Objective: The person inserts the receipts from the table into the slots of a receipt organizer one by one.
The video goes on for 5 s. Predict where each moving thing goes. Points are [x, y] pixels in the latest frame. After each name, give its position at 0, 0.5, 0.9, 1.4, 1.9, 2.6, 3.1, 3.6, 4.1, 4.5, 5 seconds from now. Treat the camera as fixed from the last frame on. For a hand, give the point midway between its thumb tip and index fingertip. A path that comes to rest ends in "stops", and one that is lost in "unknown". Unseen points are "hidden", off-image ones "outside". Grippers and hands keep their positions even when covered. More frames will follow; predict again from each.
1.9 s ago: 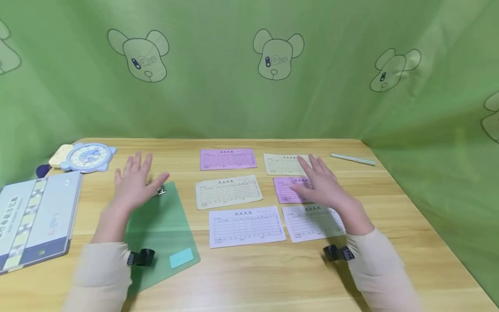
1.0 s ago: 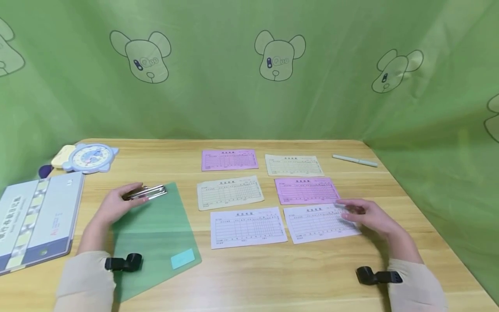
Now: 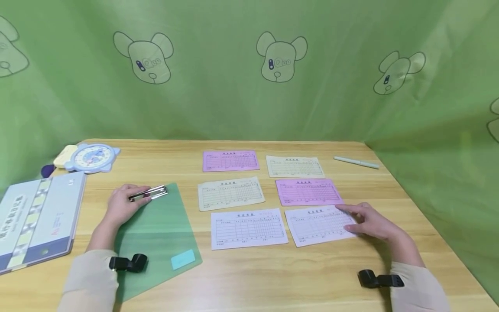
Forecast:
green translucent clipboard: [154, 237] [155, 237] [155, 236] [155, 236] [157, 234] [164, 227] stops
white receipt: [323, 225] [325, 228] [329, 232] [321, 231] [323, 227] [253, 191] [202, 189] [176, 201] [161, 208] [158, 207] [156, 203]
left hand: [163, 192] [162, 191] [162, 192] [162, 191] [164, 190] [167, 186] [165, 186] [165, 185] [171, 184] stops
right hand: [351, 216] [350, 217] [352, 218] [352, 219] [358, 209] [293, 179] [244, 175] [218, 189] [201, 197] [199, 196] [197, 193]

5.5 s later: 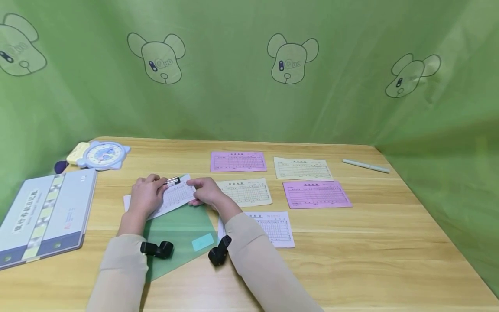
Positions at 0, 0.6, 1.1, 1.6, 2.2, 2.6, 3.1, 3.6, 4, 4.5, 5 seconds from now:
white receipt: [264, 226] [264, 226] [264, 226] [264, 226] [264, 226] [264, 226] [256, 229] [254, 235] [254, 233] [254, 214] [212, 201]
right hand: [204, 190] [203, 188] [222, 180] [269, 178] [294, 205] [290, 220] [289, 224] [289, 220] [292, 220] [296, 202] [255, 189]

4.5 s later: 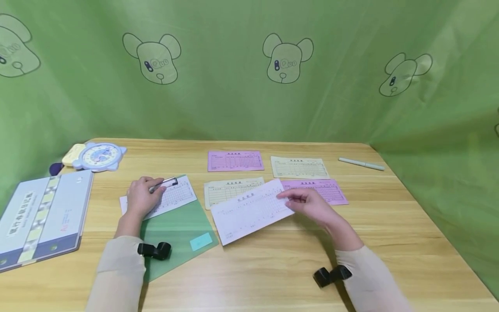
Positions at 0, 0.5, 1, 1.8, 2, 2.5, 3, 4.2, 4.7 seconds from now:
white receipt: [252, 211] [210, 200] [188, 204] [165, 203] [164, 202] [163, 201] stops
right hand: [293, 200] [252, 188] [230, 191] [204, 197] [204, 196] [204, 194] [202, 191] [224, 179] [270, 166]

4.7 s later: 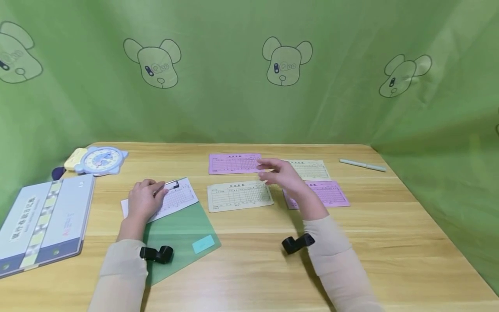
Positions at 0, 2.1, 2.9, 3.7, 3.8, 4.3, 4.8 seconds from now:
pink receipt: [320, 193] [315, 194] [321, 193] [286, 186] [275, 187] [225, 194] [199, 205]
right hand: [271, 168] [346, 188] [356, 190] [322, 183] [313, 182] [267, 184] [240, 191]

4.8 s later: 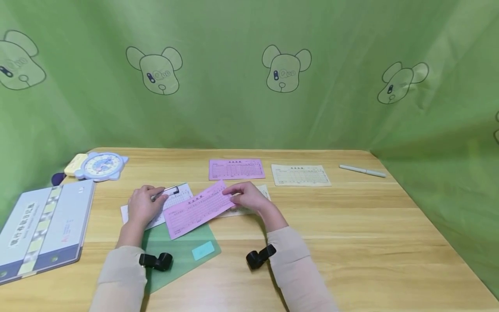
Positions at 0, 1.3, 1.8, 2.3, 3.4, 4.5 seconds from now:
pink receipt: [199, 210] [169, 213] [166, 212] [163, 206] stops
right hand: [240, 196] [205, 204] [204, 203] [203, 198] [213, 196] [278, 188]

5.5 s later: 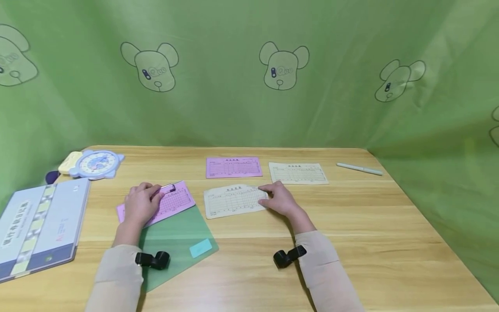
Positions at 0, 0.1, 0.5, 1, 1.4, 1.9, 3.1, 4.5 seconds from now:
pale yellow receipt: [236, 200] [237, 201] [237, 199] [238, 197] [237, 193] [209, 203] [169, 209] [170, 203]
right hand: [271, 193] [271, 193] [272, 191] [275, 192] [275, 189] [250, 192] [206, 201] [209, 191]

